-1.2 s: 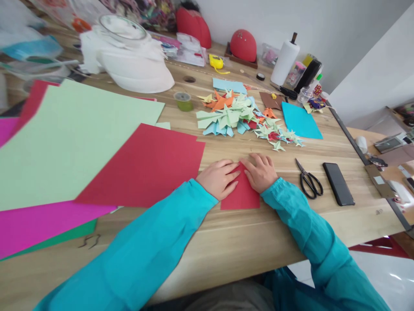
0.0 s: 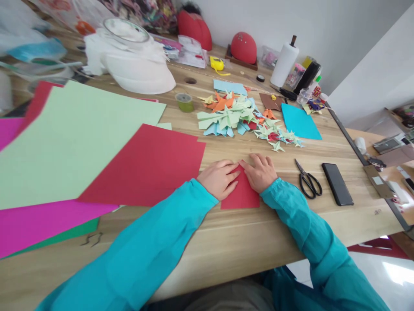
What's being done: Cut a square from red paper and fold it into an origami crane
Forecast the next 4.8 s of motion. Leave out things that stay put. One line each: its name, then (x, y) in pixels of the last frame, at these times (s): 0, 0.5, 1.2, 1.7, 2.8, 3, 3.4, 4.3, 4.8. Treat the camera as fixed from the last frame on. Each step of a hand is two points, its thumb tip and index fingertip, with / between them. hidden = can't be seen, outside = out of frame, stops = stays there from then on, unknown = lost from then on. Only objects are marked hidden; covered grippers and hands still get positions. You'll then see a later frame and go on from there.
small red origami paper: (241, 188) (240, 188) (241, 188) (241, 188) (240, 188) (240, 188) (239, 188) (241, 176) (242, 183)
left hand: (238, 181)/(241, 173) (234, 176)/(225, 181) (239, 173)/(239, 171) (236, 173)/(243, 166) (234, 174)/(242, 168) (234, 173)/(242, 168) (240, 174)/(241, 167) (243, 160)/(237, 152) (245, 166)/(242, 162)
right hand: (246, 171)/(239, 161) (245, 170)/(239, 162) (246, 166)/(243, 158) (245, 175)/(241, 170) (244, 178)/(242, 170) (244, 178)/(242, 171) (243, 178)/(240, 171) (252, 161)/(246, 155) (249, 166)/(248, 168)

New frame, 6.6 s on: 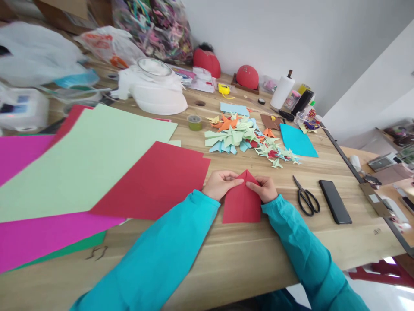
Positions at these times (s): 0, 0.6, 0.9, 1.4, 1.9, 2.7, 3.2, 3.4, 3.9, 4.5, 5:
small red origami paper: (243, 200) (242, 201) (242, 201) (243, 208) (243, 209) (243, 213) (243, 213) (243, 214) (243, 211) stops
right hand: (247, 182)/(247, 186) (249, 180)/(249, 190) (248, 183)/(247, 189) (244, 188)/(247, 196) (243, 188)/(245, 195) (240, 191)/(244, 197) (241, 191)/(243, 194) (240, 192)/(242, 195) (243, 187)/(244, 192) stops

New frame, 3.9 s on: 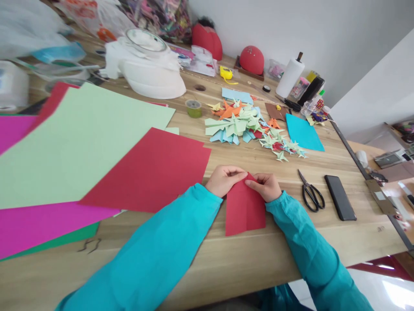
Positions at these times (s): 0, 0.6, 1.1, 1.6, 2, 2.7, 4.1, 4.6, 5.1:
left hand: (250, 173)/(248, 175) (247, 172)/(247, 173) (248, 173)/(247, 174) (248, 173)/(248, 176) (252, 178)/(249, 180) (250, 173)/(246, 179) (242, 173)/(247, 170) (245, 182)/(251, 176) (245, 181)/(249, 177)
right hand: (246, 180)/(246, 185) (247, 178)/(248, 183) (246, 181)/(248, 184) (245, 185)/(247, 184) (244, 186)/(247, 186) (244, 184)/(246, 185) (250, 177)/(250, 176) (251, 176)/(250, 170) (252, 176)/(248, 171)

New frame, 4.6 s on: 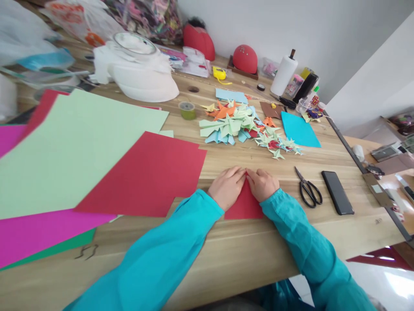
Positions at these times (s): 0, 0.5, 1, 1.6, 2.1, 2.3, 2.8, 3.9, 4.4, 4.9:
left hand: (242, 181)/(248, 176) (242, 181)/(246, 176) (228, 191)/(238, 188) (244, 178)/(247, 179) (242, 177)/(246, 175) (242, 176)/(246, 175) (242, 177)/(246, 174) (243, 178)/(247, 172) stops
right hand: (248, 176)/(246, 170) (249, 176)/(245, 170) (249, 176)/(245, 169) (249, 178)/(246, 169) (257, 186)/(254, 182) (264, 194)/(260, 188) (251, 176)/(257, 179) (249, 188)/(247, 177) (246, 191)/(246, 179) (243, 204)/(246, 182)

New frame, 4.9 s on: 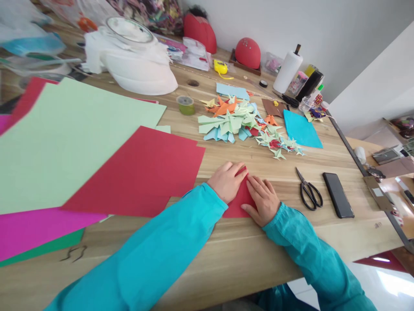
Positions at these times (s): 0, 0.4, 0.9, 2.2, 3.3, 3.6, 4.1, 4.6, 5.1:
left hand: (243, 178)/(248, 170) (242, 179)/(249, 172) (242, 180)/(250, 173) (242, 178)/(248, 172) (246, 184)/(249, 172) stops

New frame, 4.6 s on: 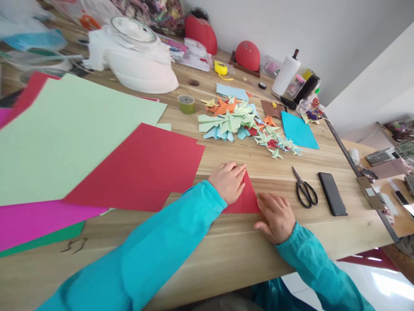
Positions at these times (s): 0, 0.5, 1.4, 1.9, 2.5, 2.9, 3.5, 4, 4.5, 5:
left hand: (245, 183)/(247, 170) (245, 183)/(245, 174) (246, 183)/(244, 179) (245, 182)/(245, 178) (244, 183)/(244, 178) (232, 179)/(229, 174) (240, 189)/(243, 178) (242, 179)/(245, 172) (240, 183)/(244, 175) (240, 183)/(244, 175)
right hand: (253, 226)/(255, 200) (240, 198)/(247, 179) (240, 193)/(246, 174) (257, 227)/(255, 202) (246, 172)/(242, 167) (242, 175)/(242, 166) (242, 175)/(240, 171) (243, 175)/(241, 171) (244, 175)/(243, 166) (246, 170)/(243, 167)

